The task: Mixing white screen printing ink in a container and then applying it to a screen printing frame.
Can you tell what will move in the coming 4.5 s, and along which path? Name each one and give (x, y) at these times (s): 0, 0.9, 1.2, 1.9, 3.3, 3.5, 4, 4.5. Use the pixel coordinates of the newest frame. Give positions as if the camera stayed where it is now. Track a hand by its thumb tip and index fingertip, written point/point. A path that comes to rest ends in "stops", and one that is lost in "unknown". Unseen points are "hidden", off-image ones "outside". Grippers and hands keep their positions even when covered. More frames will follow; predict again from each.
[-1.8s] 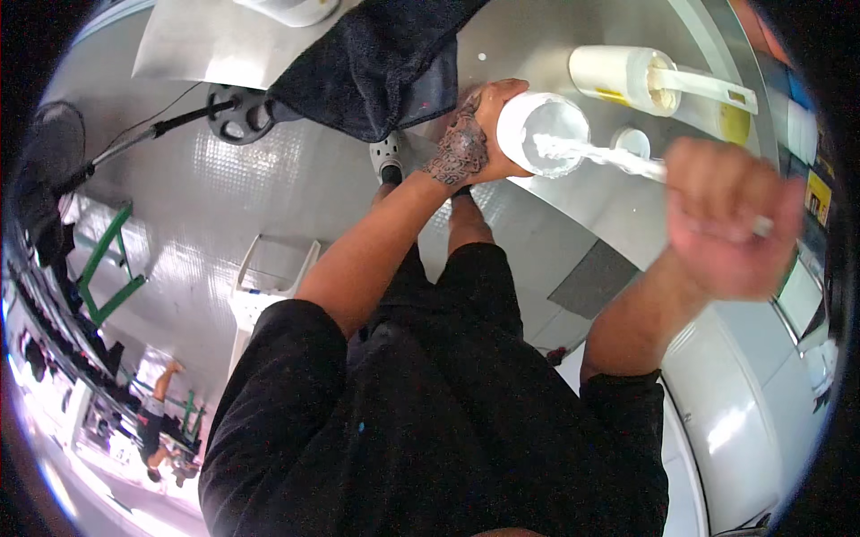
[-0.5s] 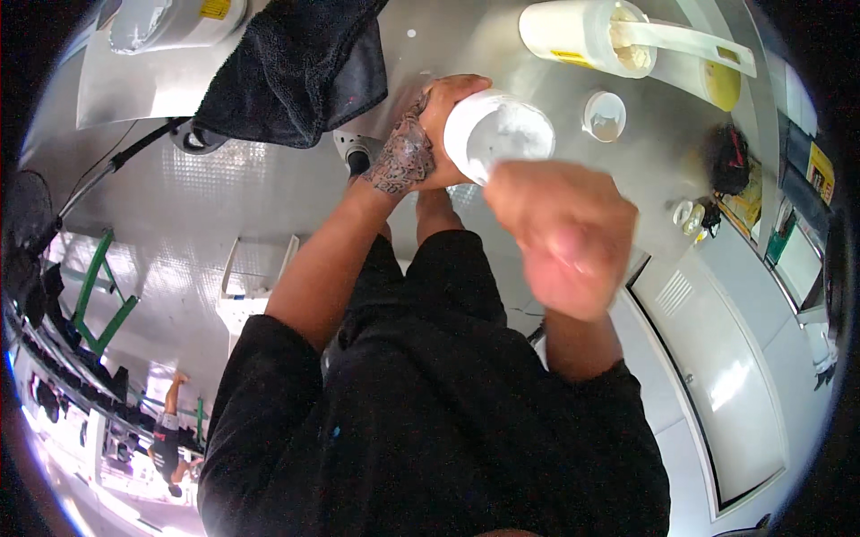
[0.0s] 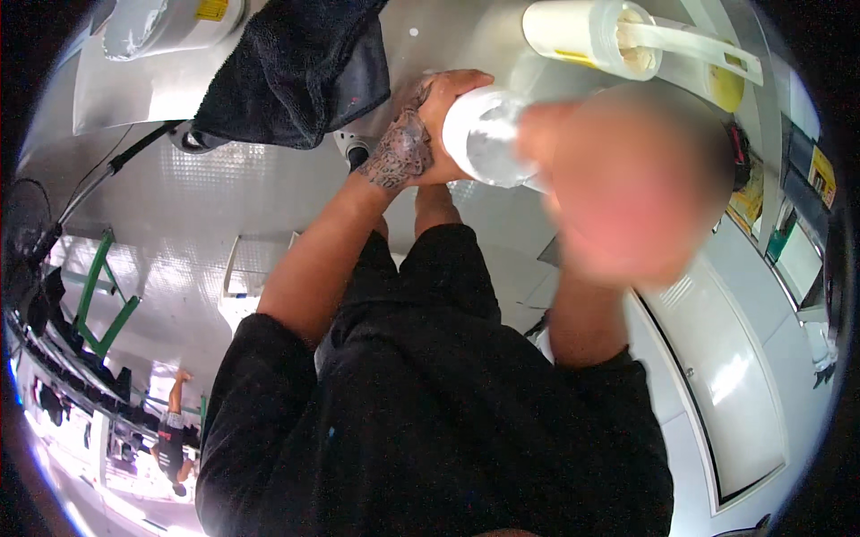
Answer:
plastic spatula coated in white ink: (508, 130) (479, 157) (489, 172) (561, 155) (557, 146) (526, 181) (494, 167) (502, 131)
left hand: (491, 169)/(486, 81) (486, 166)/(484, 83) (485, 167)/(480, 83) (486, 169)/(487, 89) (486, 167)/(484, 84) (477, 163)/(469, 79) (476, 157)/(473, 78) (473, 157)/(476, 74)
right hand: (623, 162)/(599, 198) (564, 225)/(546, 242) (575, 238)/(549, 243) (666, 221)/(636, 214) (664, 194)/(631, 219) (615, 234)/(595, 249) (579, 236)/(546, 240) (612, 205)/(562, 226)

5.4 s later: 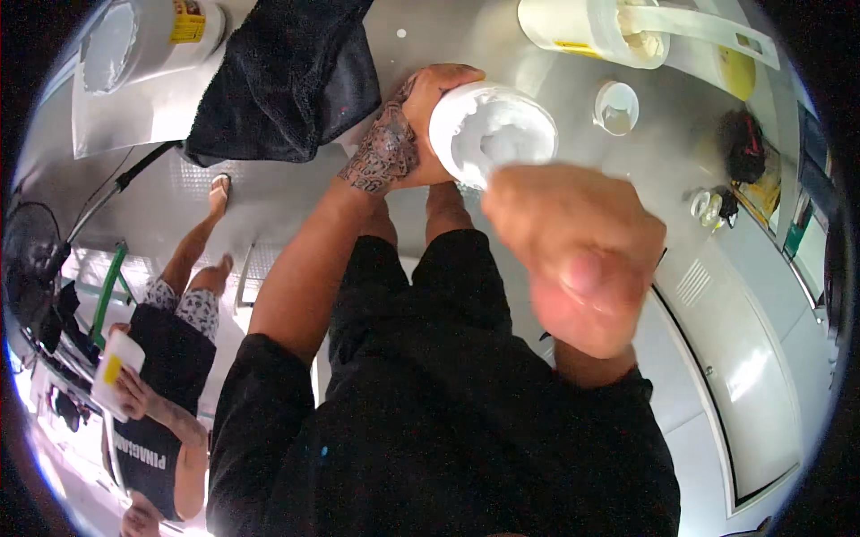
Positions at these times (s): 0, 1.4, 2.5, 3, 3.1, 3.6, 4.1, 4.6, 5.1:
white ink jar with yellow label: (489, 133) (496, 109) (518, 131) (512, 132) (492, 135) (527, 129) (526, 138) (525, 140) (520, 147)
plastic spatula coated in white ink: (489, 172) hidden (536, 170) (579, 158) (580, 161) (583, 173) (590, 184) (583, 196) (569, 226)
left hand: (480, 155)/(475, 73) (508, 153)/(469, 72) (530, 165)/(499, 87) (517, 164)/(486, 89) (518, 161)/(484, 87) (526, 162)/(501, 83) (521, 169)/(498, 92) (517, 169)/(500, 92) (515, 178)/(491, 95)
right hand: (594, 262)/(565, 253) (588, 154)/(605, 171) (629, 198)/(612, 215) (662, 133)/(646, 173) (604, 214)/(599, 230) (655, 235)/(640, 244) (684, 220)/(661, 243) (705, 218)/(665, 226) (679, 281)/(642, 279)

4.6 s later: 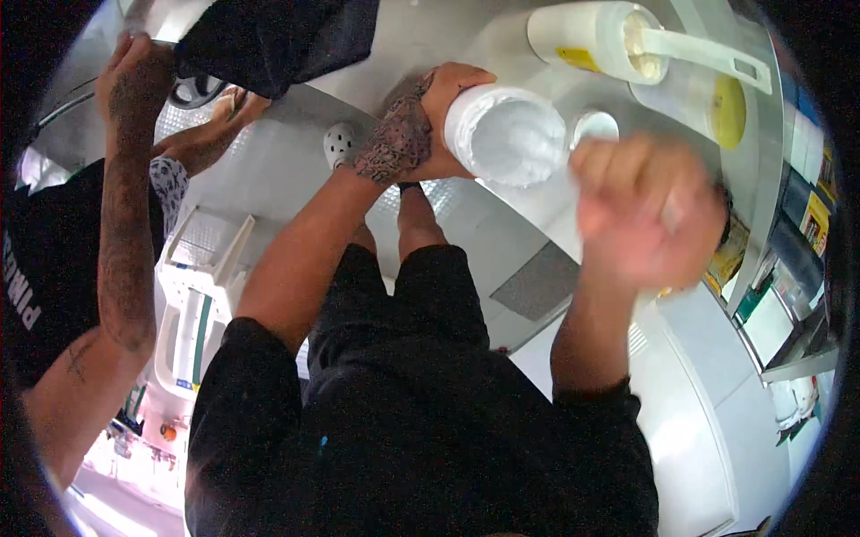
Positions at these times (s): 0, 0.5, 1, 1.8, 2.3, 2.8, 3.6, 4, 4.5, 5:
white ink jar with yellow label: (501, 134) (494, 139) (463, 130) (483, 124) (446, 135) (465, 141) (440, 156) (482, 138) (488, 151) (501, 140)
plastic spatula coated in white ink: (560, 158) (538, 193) (546, 167) (560, 115) hidden hidden hidden hidden (528, 170) (550, 134)
left hand: (485, 165)/(491, 79) (480, 173)/(481, 80) (496, 174)/(488, 82) (500, 172)/(467, 70) (462, 203)/(459, 74) (493, 201)/(456, 88) (481, 193)/(482, 81) (500, 191)/(495, 73) (480, 216)/(473, 86) (498, 224)/(475, 94)
right hand: (690, 198)/(647, 203) (659, 265)/(612, 270) (617, 138)/(578, 158) (714, 77)/(664, 108) (576, 262)/(546, 241) (703, 157)/(647, 160) (575, 203)/(543, 212) (690, 115)/(644, 136) (686, 166)/(662, 169) (723, 138)/(663, 155)

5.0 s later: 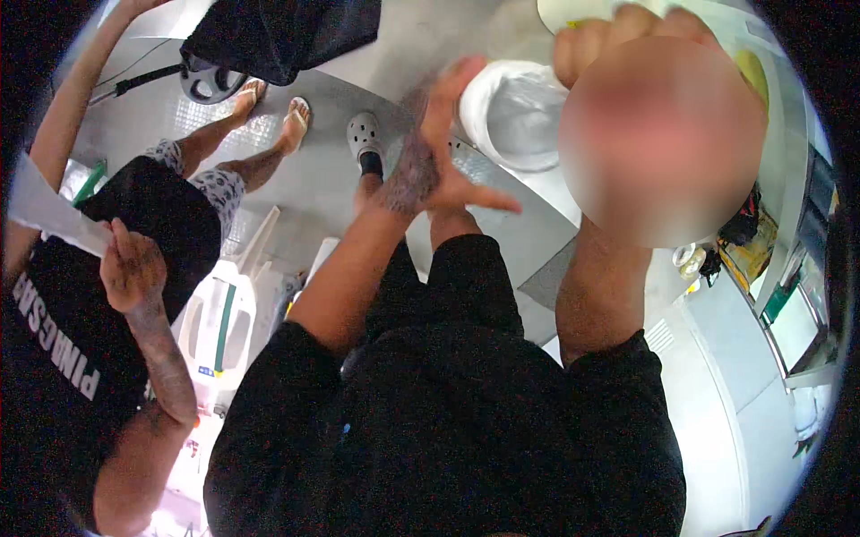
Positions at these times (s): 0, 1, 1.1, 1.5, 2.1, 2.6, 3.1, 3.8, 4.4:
white ink jar with yellow label: (512, 115) (467, 148) (442, 163) (470, 141) (509, 114) (519, 144) (505, 283) (466, 319) (513, 261)
plastic spatula coated in white ink: (551, 97) hidden hidden hidden (592, 151) (597, 176) (559, 406) (494, 475) (554, 423)
left hand: (515, 203)/(481, 70) (488, 208)/(446, 78) (490, 192)/(465, 56) (481, 178)/(469, 83) (523, 157)/(494, 60) (520, 194)/(512, 87) (478, 314)/(519, 229) (438, 345)/(486, 269) (498, 312)/(535, 222)
right hand: (739, 91)/(678, 115) (589, 69)/(559, 123) (553, 100)/(566, 150) (510, 86)/(518, 105) (758, 264)/(707, 248) (763, 273)/(687, 277) (689, 497)/(618, 473) (577, 534)/(530, 499) (646, 449)/(602, 433)

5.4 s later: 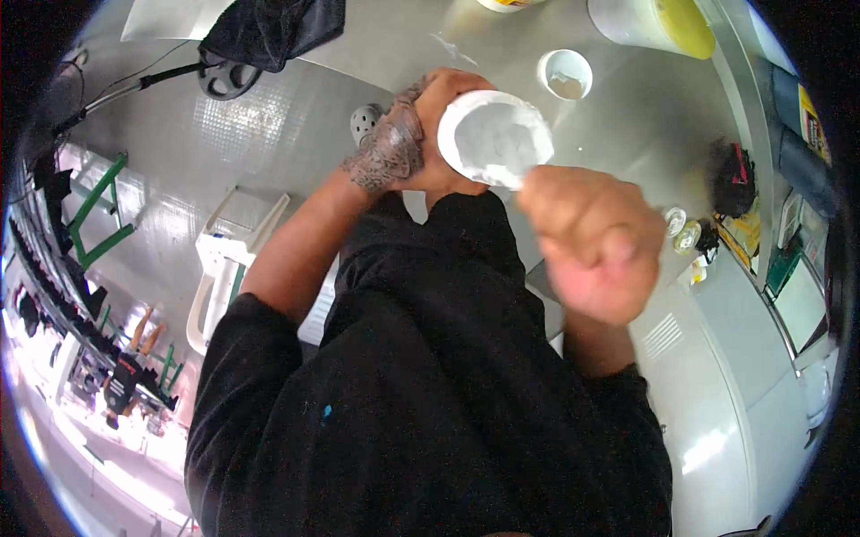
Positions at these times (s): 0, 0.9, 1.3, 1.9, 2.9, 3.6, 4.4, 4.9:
white ink jar with yellow label: (490, 138) (417, 131) (401, 110) (429, 100) (436, 67) (441, 57) (437, 61) (435, 64)
plastic spatula coated in white ink: (513, 180) (394, 108) (410, 100) (428, 65) (413, 38) outside (427, 4) (426, 8)
left hand: (483, 190)/(491, 97) (415, 165)/(413, 80) (398, 147)/(403, 62) (415, 138)/(425, 52) (416, 97)/(454, 20) (451, 101)/(422, 7) (417, 115)/(405, 10) (447, 127)/(410, 22)
right hand: (640, 209)/(603, 238) (474, 69)/(471, 148) (449, 107)/(444, 139) (514, 46)/(480, 104) (489, 6)/(500, 66) outside outside/(391, 9) outside

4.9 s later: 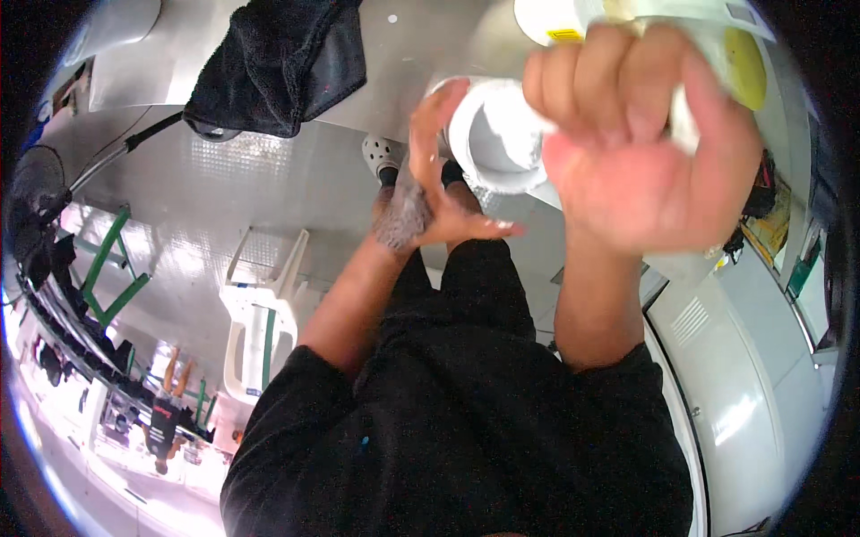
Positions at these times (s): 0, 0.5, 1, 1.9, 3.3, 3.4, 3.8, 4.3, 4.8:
white ink jar with yellow label: (497, 136) (444, 146) (486, 131) (493, 126) (470, 115) stops
plastic spatula coated in white ink: (536, 114) (537, 106) (539, 99) (462, 180) (542, 153) stops
left hand: (515, 210)/(461, 80) (485, 189)/(468, 63) (520, 178)/(469, 73) (511, 178)/(484, 75) (235, 334)/(133, 296) (231, 329)/(138, 293) (280, 268)/(220, 223) (466, 268)/(469, 238) (566, 249)/(576, 226)
right hand: (655, 108)/(604, 134) (619, 101)/(567, 152) (727, 70)/(666, 104) (621, 231)/(569, 236) (343, 128)/(336, 97) (346, 144)/(343, 114) (528, 224)/(537, 207) (720, 186)/(721, 186) (757, 182)/(763, 183)

